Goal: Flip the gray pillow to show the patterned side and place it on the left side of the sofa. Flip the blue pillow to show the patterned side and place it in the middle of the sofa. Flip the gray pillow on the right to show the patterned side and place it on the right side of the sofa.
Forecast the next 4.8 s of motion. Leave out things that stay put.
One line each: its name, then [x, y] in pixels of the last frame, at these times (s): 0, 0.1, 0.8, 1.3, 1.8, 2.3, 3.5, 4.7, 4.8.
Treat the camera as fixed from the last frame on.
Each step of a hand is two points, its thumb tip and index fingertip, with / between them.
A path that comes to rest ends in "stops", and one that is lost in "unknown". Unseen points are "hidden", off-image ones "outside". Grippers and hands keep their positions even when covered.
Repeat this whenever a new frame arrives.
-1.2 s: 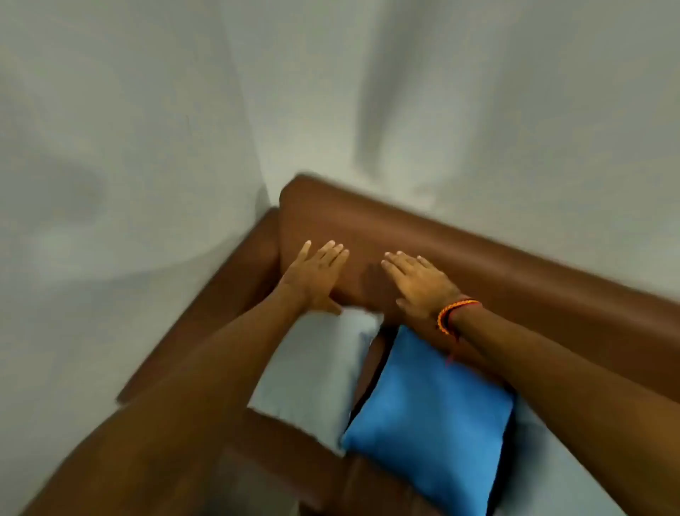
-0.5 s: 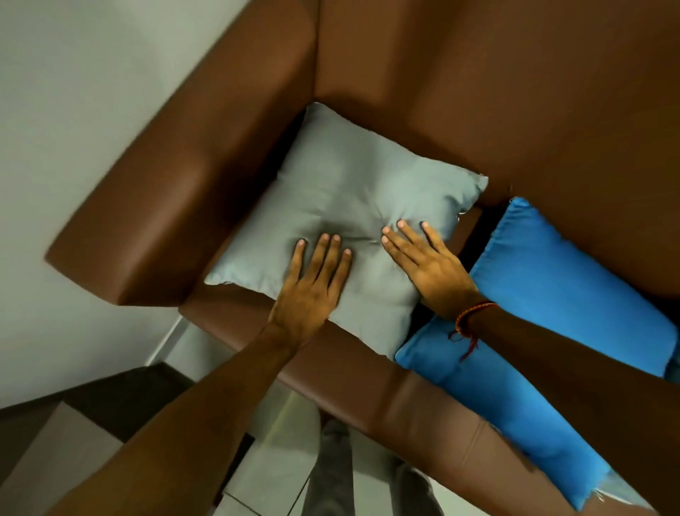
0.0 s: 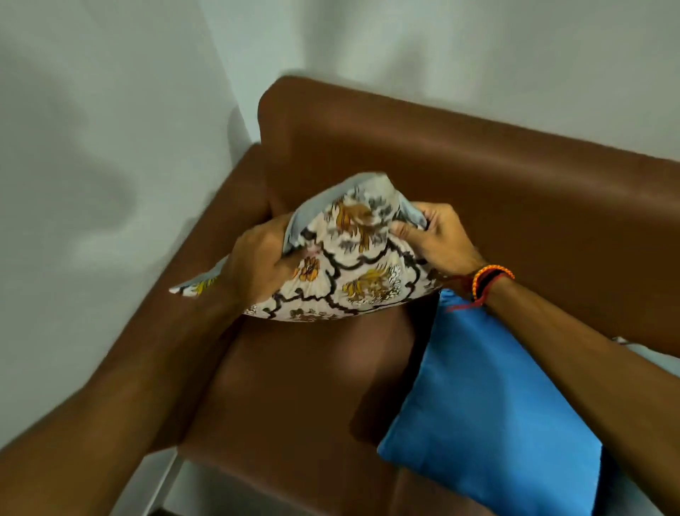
gray pillow with cream floral side: [335, 255] [348, 237] [343, 228] [351, 242] stops
blue pillow with navy patterned side: [499, 410] [499, 410] [499, 410] [490, 405] [527, 440] [567, 317] [498, 286] stops
gray pillow with cream floral side: [643, 447] [643, 447] [643, 447] [643, 447] [643, 447] [643, 447] outside outside outside
left hand: [315, 244]/[304, 226] [329, 215]/[320, 212] [303, 201]/[294, 187] [421, 391]/[454, 381] [505, 457]/[537, 442] [640, 279]/[597, 258] outside outside outside
right hand: [380, 226]/[385, 231] [392, 200]/[397, 211] [424, 229]/[437, 202] [573, 499]/[528, 426] outside/[585, 457] [669, 339]/[654, 289] outside outside outside

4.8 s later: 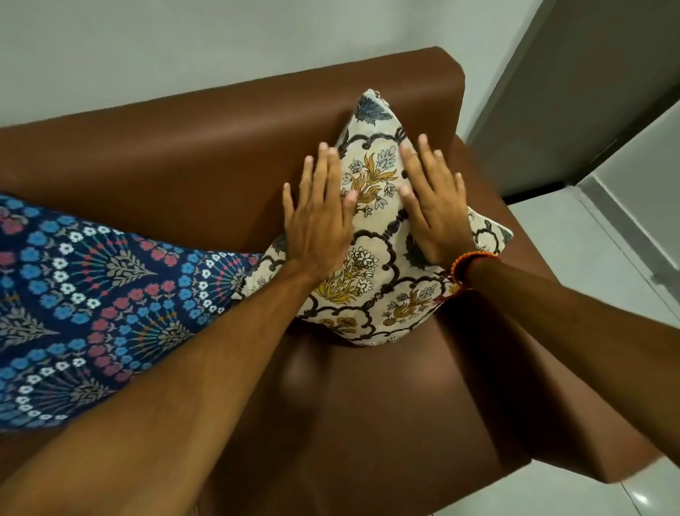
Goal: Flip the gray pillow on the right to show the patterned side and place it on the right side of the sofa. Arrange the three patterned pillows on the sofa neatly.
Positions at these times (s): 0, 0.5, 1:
blue pillow with navy patterned side: [96, 309] [96, 309] [131, 297]
gray pillow with cream floral side: [374, 245] [415, 228] [415, 228]
left hand: [352, 189]/[332, 151] [150, 230]/[123, 180] outside
right hand: [405, 182]/[411, 142] [194, 199]/[196, 149] [21, 258]/[24, 210]

